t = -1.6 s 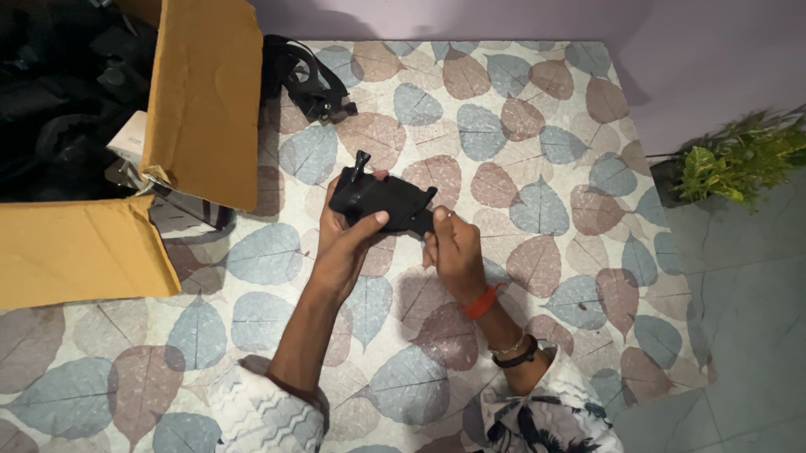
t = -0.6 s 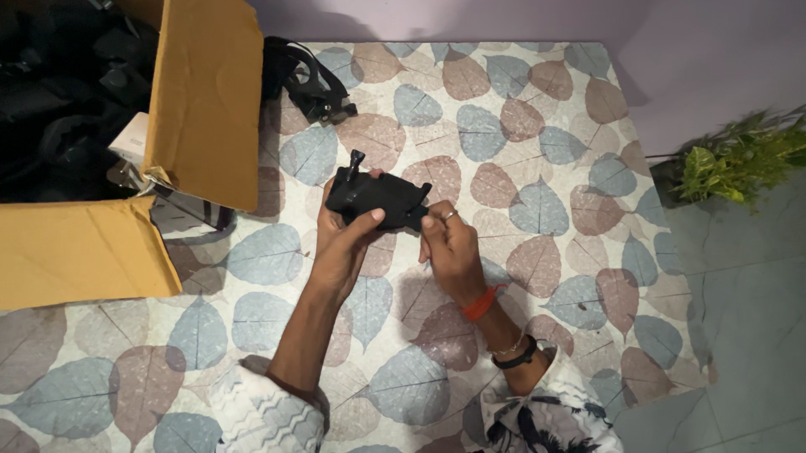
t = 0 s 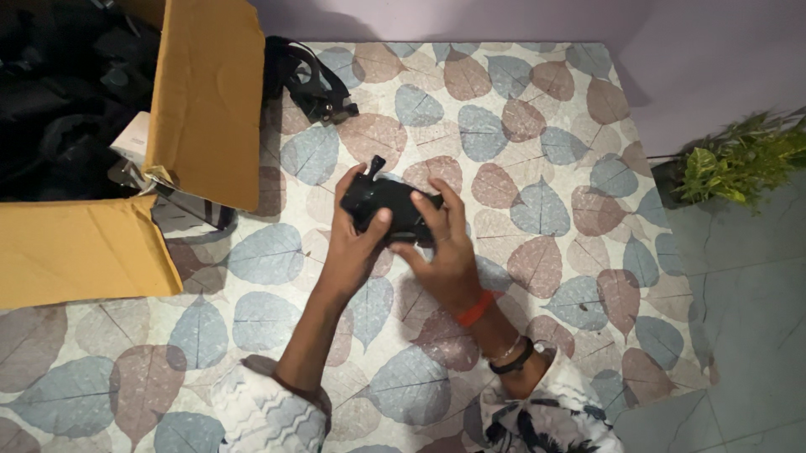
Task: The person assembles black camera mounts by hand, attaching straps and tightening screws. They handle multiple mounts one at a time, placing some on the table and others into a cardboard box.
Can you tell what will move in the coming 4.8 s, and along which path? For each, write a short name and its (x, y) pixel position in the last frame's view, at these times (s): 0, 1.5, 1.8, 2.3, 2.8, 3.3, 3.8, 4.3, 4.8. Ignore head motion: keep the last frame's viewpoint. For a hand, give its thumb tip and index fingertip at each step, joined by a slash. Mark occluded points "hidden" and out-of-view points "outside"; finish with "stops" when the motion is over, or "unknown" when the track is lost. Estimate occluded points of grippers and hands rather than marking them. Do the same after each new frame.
black phone mount wrapped in strap: (389, 208) (417, 227) (401, 217) (419, 229) (434, 240) (419, 229) (406, 233) stops
left hand: (390, 208)/(364, 163) (421, 225)/(398, 175) (413, 225)/(359, 166) (387, 206)/(384, 204) (396, 212)/(387, 182) (424, 247)/(396, 171) (419, 248)/(413, 192) (419, 250)/(412, 199) (412, 242)/(402, 208)
right hand: (393, 246)/(417, 193) (451, 201)/(434, 192) (398, 256)/(427, 180) (414, 249)/(422, 181) (451, 223)/(420, 192) (434, 211)/(420, 194) (444, 220)/(446, 204) (451, 206)/(436, 221) (438, 210)/(428, 228)

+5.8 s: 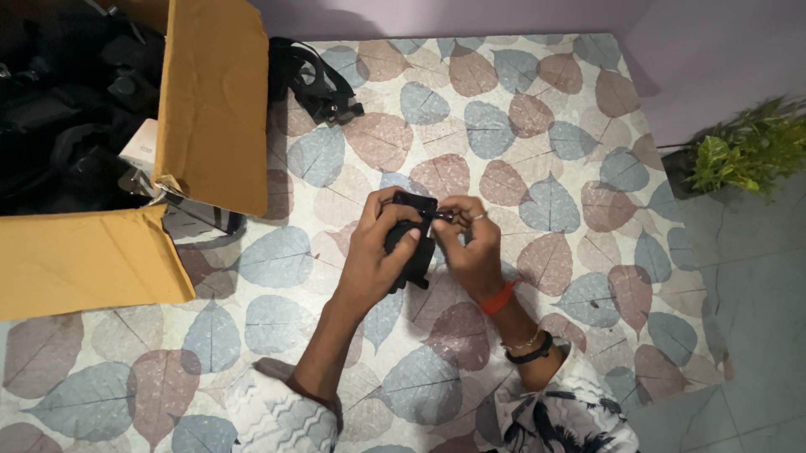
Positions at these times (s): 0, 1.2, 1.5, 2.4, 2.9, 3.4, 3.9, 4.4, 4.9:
black phone mount wrapped in strap: (412, 238) (409, 251) (411, 249) (414, 255) (415, 254) (413, 248) (416, 248) (409, 250) (410, 250)
left hand: (414, 234)/(416, 220) (402, 223)/(396, 211) (402, 222)/(400, 211) (412, 228)/(394, 231) (405, 219)/(391, 232) (399, 208)/(393, 216) (404, 212)/(399, 217) (398, 211)/(389, 223) (395, 209)/(388, 222)
right hand: (439, 222)/(443, 211) (423, 234)/(445, 193) (425, 234)/(428, 198) (427, 235)/(423, 210) (426, 234)/(421, 208) (431, 228)/(437, 219) (431, 232)/(425, 223) (411, 249)/(421, 225) (417, 246)/(409, 224)

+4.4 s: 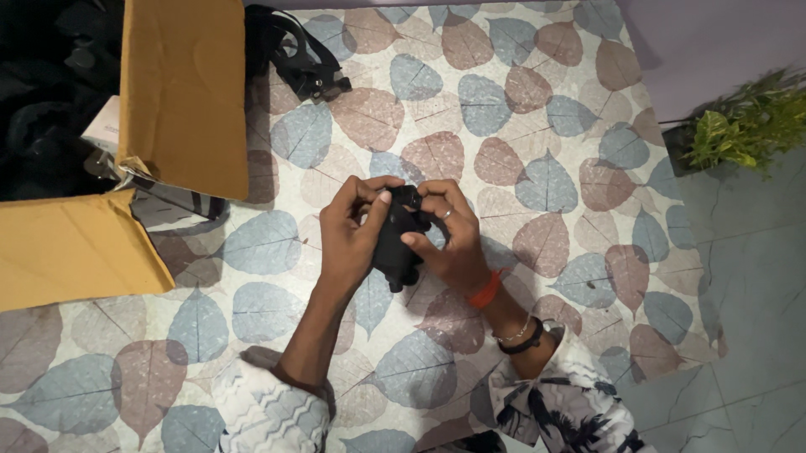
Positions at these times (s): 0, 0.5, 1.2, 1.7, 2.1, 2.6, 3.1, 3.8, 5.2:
black phone mount wrapped in strap: (399, 235) (400, 235) (402, 235) (402, 237) (401, 236) (403, 238) (403, 236) (409, 238) (360, 208)
left hand: (387, 194)/(378, 207) (383, 191)/(376, 206) (384, 193)/(374, 208) (383, 193)/(376, 205) (384, 202)/(385, 174) (382, 206)/(391, 178) (382, 201)/(396, 189) (402, 208)/(400, 190) (338, 172)/(332, 169)
right hand: (401, 234)/(411, 209) (407, 231)/(398, 208) (401, 229)/(408, 204) (406, 228)/(397, 206) (404, 228)/(402, 206) (402, 228)/(403, 207) (401, 227)/(406, 207) (427, 213)/(435, 179) (360, 247)/(357, 188)

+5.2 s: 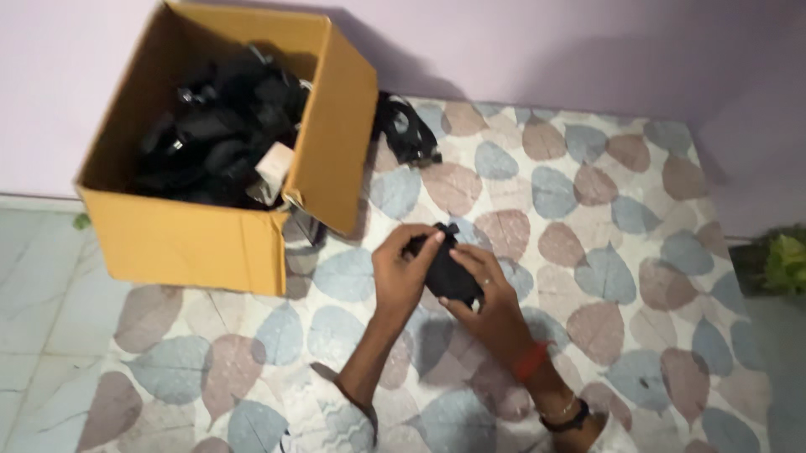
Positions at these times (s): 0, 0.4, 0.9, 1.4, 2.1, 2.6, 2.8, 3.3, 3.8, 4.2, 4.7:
black phone mount wrapped in strap: (447, 268) (433, 261) (353, 194) (249, 154) (221, 170) (215, 164) stops
left hand: (438, 236)/(433, 232) (416, 226)/(414, 223) (332, 213)/(315, 182) (275, 209)/(227, 181) (291, 205)/(228, 181) (280, 184)/(200, 187) (287, 195)/(201, 183) (288, 191)/(213, 191) (354, 210)/(346, 182) (404, 230)/(403, 185) (420, 230)/(405, 186)
right hand: (443, 302)/(453, 252) (428, 300)/(435, 247) (357, 237)/(351, 175) (256, 181)/(213, 116) (236, 195)/(181, 161) (224, 198)/(194, 176) (214, 189)/(174, 157) (221, 203)/(199, 184) (328, 207)/(310, 160) (400, 185)/(400, 149) (417, 179)/(414, 165)

